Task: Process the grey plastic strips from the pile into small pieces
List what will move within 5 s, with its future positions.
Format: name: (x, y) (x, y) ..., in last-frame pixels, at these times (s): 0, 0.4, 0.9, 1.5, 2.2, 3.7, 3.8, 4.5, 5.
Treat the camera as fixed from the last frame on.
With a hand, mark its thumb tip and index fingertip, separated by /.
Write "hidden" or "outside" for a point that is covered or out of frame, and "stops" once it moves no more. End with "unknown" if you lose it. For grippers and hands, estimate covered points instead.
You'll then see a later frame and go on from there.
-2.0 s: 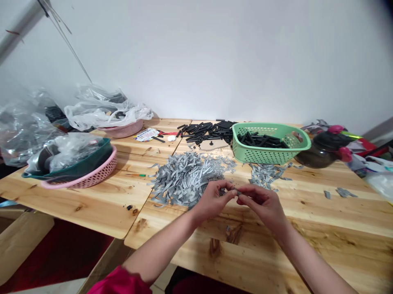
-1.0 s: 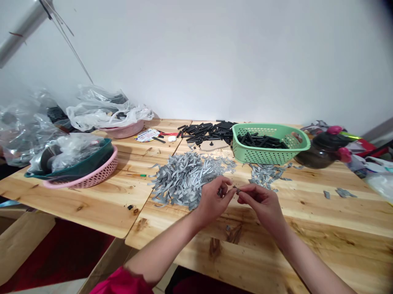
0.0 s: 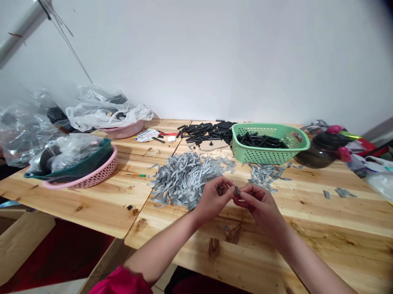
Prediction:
short grey strip: (237, 191) (246, 188) (304, 183) stops
short grey strip: hidden hidden hidden (253, 182) (238, 192) (236, 188) (236, 188) (237, 190) (236, 194)
left hand: (236, 188)/(234, 188) (227, 179)/(228, 181) (201, 173)/(206, 163) (219, 176)/(224, 169) (241, 192)/(236, 192) (240, 189)/(239, 193) (240, 188)/(239, 193) (241, 191)/(239, 197) (240, 194)/(237, 195)
right hand: (241, 194)/(242, 196) (253, 184)/(252, 183) unknown

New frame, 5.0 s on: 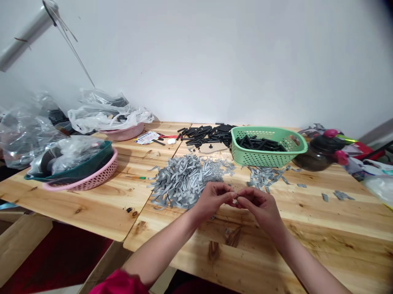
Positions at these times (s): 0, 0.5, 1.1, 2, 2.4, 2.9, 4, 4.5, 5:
short grey strip: (236, 196) (237, 193) (237, 196) (236, 195) (236, 195) (236, 192) (329, 197) stops
short grey strip: hidden hidden hidden hidden hidden hidden (286, 180) (264, 182) (231, 182)
left hand: (239, 196)/(237, 197) (241, 198)/(236, 195) (237, 196)/(238, 195) (236, 198)/(236, 199) (234, 190)/(235, 188) (237, 191)/(233, 193) unknown
right hand: (238, 199)/(237, 197) (239, 197)/(237, 196) (238, 200)/(238, 201) (238, 202)/(239, 203) (240, 198)/(241, 201) (237, 197)/(237, 195) (290, 183)/(292, 183) (264, 184)/(263, 187) (234, 186)/(234, 188)

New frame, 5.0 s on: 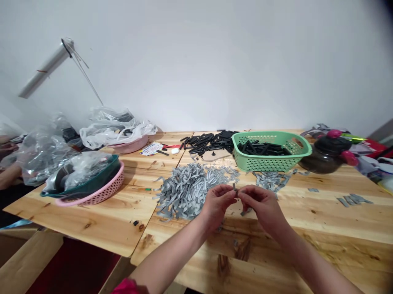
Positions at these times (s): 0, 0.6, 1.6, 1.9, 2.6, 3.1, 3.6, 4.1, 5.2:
short grey strip: (235, 190) (236, 193) (236, 195) (237, 197) (237, 198) (240, 200) (240, 200) (238, 199) (327, 193)
left hand: (236, 194)/(231, 191) (239, 195)/(235, 194) (239, 197)/(231, 192) (239, 197)/(231, 193) (239, 197)/(228, 192) (239, 201)/(244, 199) (241, 199)/(238, 194) (240, 197)/(238, 200) (236, 202)/(239, 202)
right hand: (238, 195)/(239, 196) (237, 198)/(237, 199) (239, 199)/(238, 196) (239, 201)/(238, 199) (239, 203)/(237, 201) (242, 202)/(239, 200) (242, 202)/(242, 207) (240, 203)/(238, 201) (282, 189)/(285, 195)

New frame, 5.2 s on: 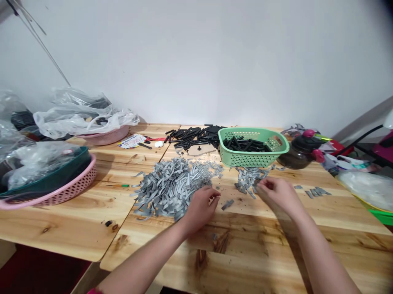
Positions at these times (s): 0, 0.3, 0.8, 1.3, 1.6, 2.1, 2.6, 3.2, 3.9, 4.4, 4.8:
short grey strip: (228, 204) (227, 201) (226, 192) (224, 193) (221, 193) (221, 195) (222, 196) (222, 196) (221, 196) (222, 202) (218, 197)
left hand: (218, 198)/(221, 197) (224, 205)/(225, 206) (224, 200)/(226, 202) (228, 198)/(221, 193) (224, 193)/(223, 194) (222, 193)/(221, 196) (224, 196)/(223, 197) (225, 197)/(221, 195) (224, 196)/(220, 197) (224, 196)/(220, 199) (217, 188)/(217, 201)
right hand: (261, 184)/(263, 189) (239, 199)/(235, 197) (228, 191)/(224, 187) (227, 197)/(223, 193) (226, 197)/(223, 194) (224, 198)/(224, 191) (225, 199)/(224, 193) (224, 197)/(222, 194) (224, 199)/(222, 203) (224, 200)/(223, 205) (220, 201)/(218, 201)

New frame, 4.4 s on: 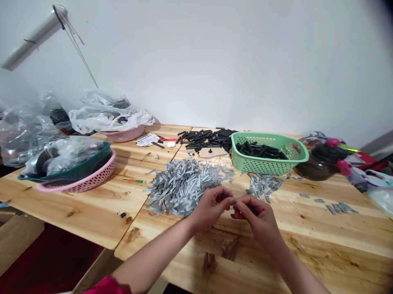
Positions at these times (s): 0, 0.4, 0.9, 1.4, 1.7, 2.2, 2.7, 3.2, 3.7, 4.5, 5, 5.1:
short grey strip: (235, 206) (231, 200) (235, 199) (242, 242) (271, 267) (294, 274) (306, 272) (270, 224) (324, 194) (335, 207) stops
short grey strip: hidden hidden hidden hidden hidden hidden hidden hidden hidden (276, 190) (237, 196) (237, 200)
left hand: (237, 200)/(233, 202) (231, 191)/(230, 205) (237, 202)/(233, 203) (237, 206)/(232, 208) (238, 205)/(237, 208) (241, 206)/(237, 204) (247, 203)/(240, 203) (248, 198)/(239, 199) (225, 191)/(228, 191) (231, 198)/(233, 201) (245, 202)/(239, 201) (242, 199)/(237, 202)
right hand: (237, 204)/(235, 209) (233, 205)/(230, 205) (234, 204)/(232, 203) (238, 210)/(236, 205) (241, 211)/(239, 207) (243, 211)/(242, 205) (246, 208)/(244, 201) (241, 203)/(239, 202) (312, 193)/(312, 193) (279, 187)/(273, 183) (241, 201)/(241, 193) (240, 204)/(241, 201)

